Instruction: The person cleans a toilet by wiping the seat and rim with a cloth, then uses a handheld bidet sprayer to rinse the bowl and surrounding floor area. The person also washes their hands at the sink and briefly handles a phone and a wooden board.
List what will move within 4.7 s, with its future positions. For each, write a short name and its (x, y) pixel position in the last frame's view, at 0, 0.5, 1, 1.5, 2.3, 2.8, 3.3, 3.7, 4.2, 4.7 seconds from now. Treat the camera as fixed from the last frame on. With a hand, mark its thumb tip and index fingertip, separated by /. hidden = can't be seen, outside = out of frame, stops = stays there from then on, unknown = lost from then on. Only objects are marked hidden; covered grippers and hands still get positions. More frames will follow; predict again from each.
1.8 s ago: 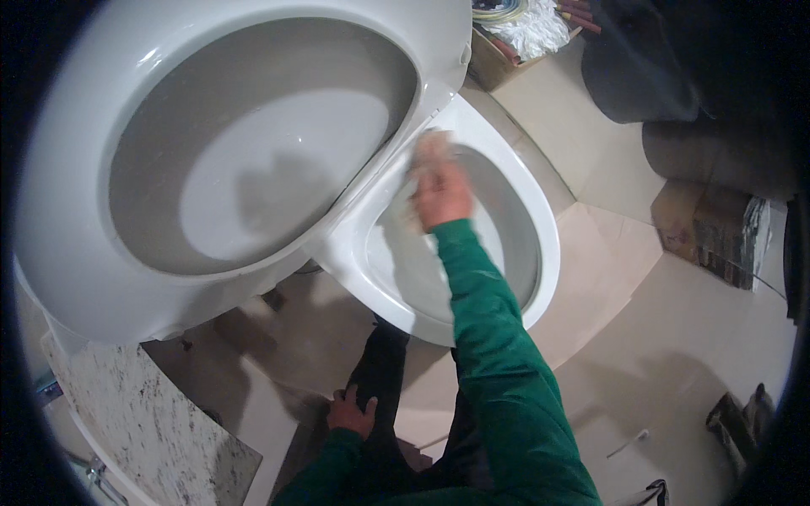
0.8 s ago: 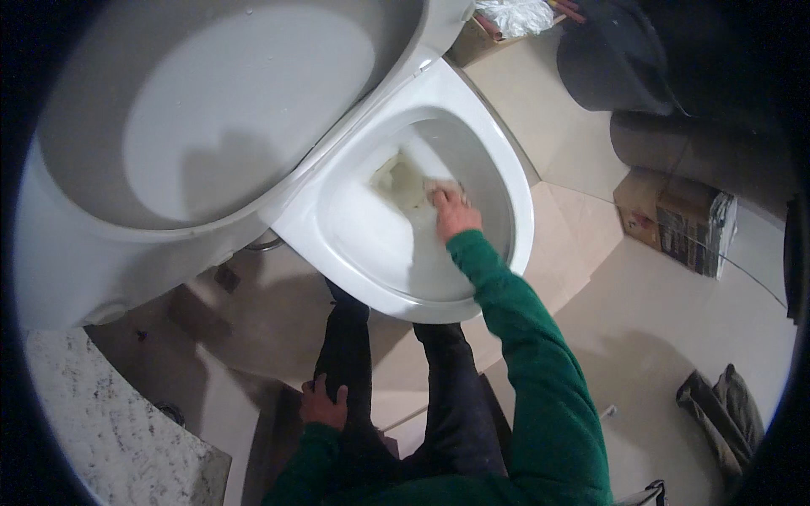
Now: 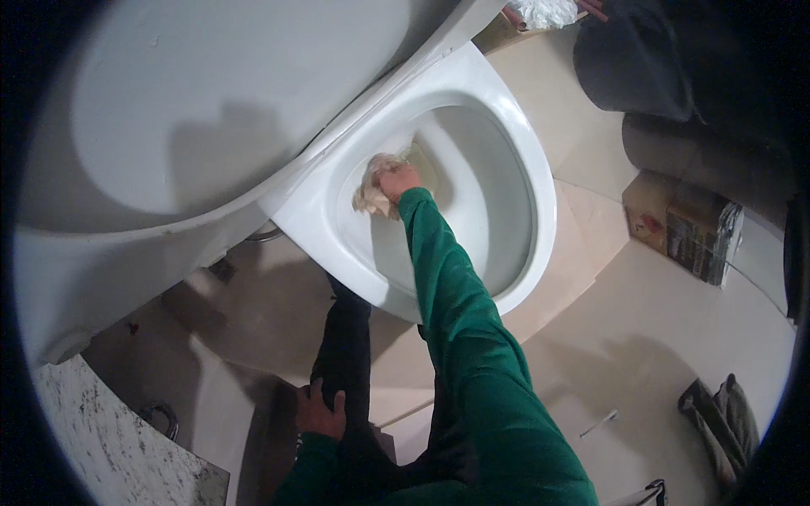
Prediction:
beige wiping cloth: (375, 185) (388, 165) (424, 217) (431, 222) (428, 225) (415, 225) (383, 260) (436, 263) (486, 226) (443, 293)
right hand: (379, 168)/(386, 164) (403, 148)/(404, 151) (414, 208)/(421, 204) (429, 210)/(433, 205) (431, 225)/(430, 220) (409, 208)/(417, 202) (389, 271)/(377, 255) (428, 274)/(418, 253) (487, 225)/(487, 212) (451, 279)/(459, 272)

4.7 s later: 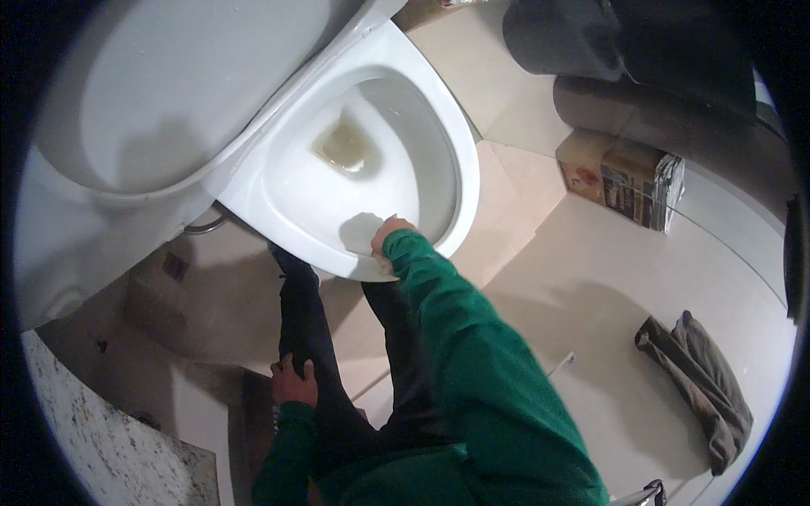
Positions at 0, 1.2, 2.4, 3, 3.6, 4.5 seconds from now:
beige wiping cloth: (383, 253) (311, 142) (250, 186) (357, 258) (442, 237) (422, 459)
left hand: (307, 364)/(287, 356) (305, 367)/(284, 359) (312, 366)/(290, 361) (308, 367)/(287, 361) (324, 375)/(302, 368) (405, 339)/(394, 325)
right hand: (389, 238)/(396, 232) (310, 133)/(325, 107) (259, 219)/(248, 191) (356, 287)/(358, 254) (456, 260)/(451, 233) (433, 460)/(423, 459)

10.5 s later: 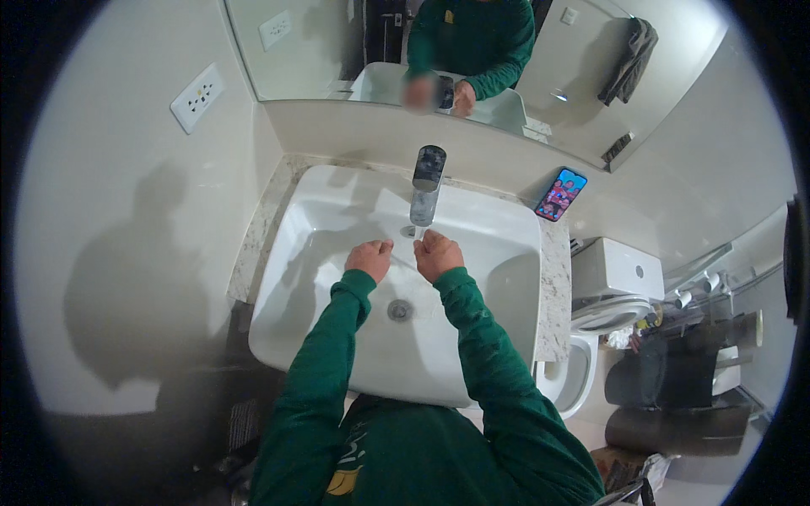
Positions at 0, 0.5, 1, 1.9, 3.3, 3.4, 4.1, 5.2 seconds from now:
chrome handheld bidet sprayer: hidden hidden (587, 251) (643, 333) (608, 446) (612, 447) (650, 442) (657, 412)
left hand: (390, 241)/(380, 252) (377, 250)/(379, 247) (368, 316)/(371, 306) (576, 379)/(582, 358) (522, 452)/(522, 440) (514, 451)/(513, 440) (427, 422)/(427, 414) (403, 405)/(400, 397)
right hand: (416, 244)/(428, 244) (416, 214)/(420, 189) (549, 302)/(547, 299) (615, 345)/(603, 327) (593, 435)/(582, 429) (598, 437)/(586, 429) (638, 433)/(629, 418) (648, 403)/(634, 388)

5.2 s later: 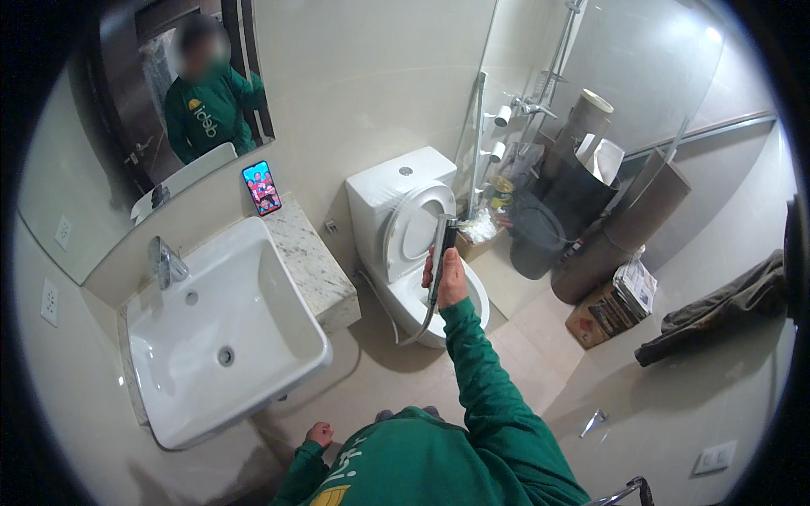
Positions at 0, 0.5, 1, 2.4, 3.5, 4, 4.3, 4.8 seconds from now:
chrome handheld bidet sprayer: (443, 247) (485, 237) (477, 281) (489, 316) (476, 362) (451, 344) (471, 333) (477, 324)
left hand: (330, 429)/(326, 425) (329, 428)/(326, 427) (327, 434)/(323, 433) (349, 446)/(344, 446) (318, 428)/(316, 427) (317, 432)/(314, 432) (313, 438)/(310, 439) (353, 436)/(346, 432)
right hand: (455, 249)/(432, 253) (490, 242)/(469, 241) (484, 283)/(464, 281) (492, 319)/(481, 323) (479, 362)/(466, 364) (457, 345)/(441, 347) (480, 333)/(462, 334) (487, 324)/(471, 323)

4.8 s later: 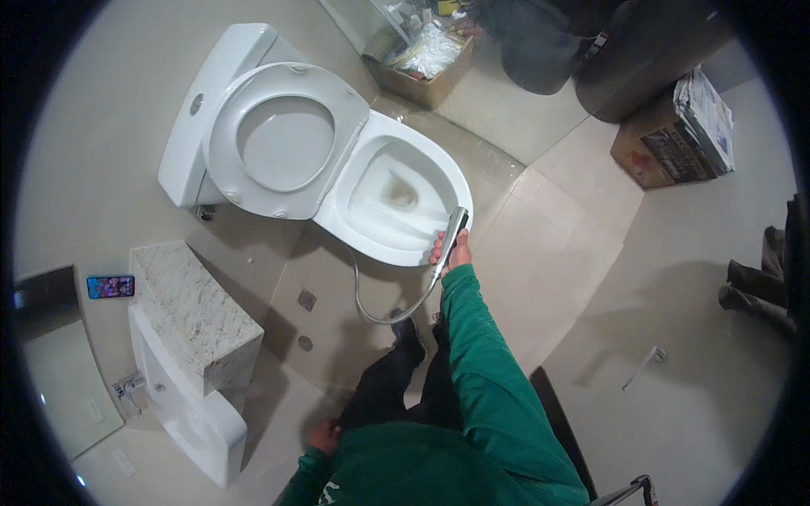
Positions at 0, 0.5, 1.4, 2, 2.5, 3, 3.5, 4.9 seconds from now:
chrome handheld bidet sprayer: (453, 234) (462, 221) (449, 224) (429, 225) (410, 220) (421, 216) (425, 218) (403, 216)
left hand: (338, 428)/(334, 421) (343, 416)/(338, 406) (349, 402)/(344, 393) (342, 390)/(339, 384) (346, 391)/(343, 384) (346, 389)/(344, 383) (347, 396)/(346, 390) (348, 388)/(345, 381)
right hand: (470, 229)/(443, 235) (479, 218)/(453, 219) (450, 221)/(441, 232) (428, 227)/(426, 238) (408, 225)/(411, 235) (415, 217)/(427, 225) (417, 217)/(429, 228) (412, 209)/(399, 224)

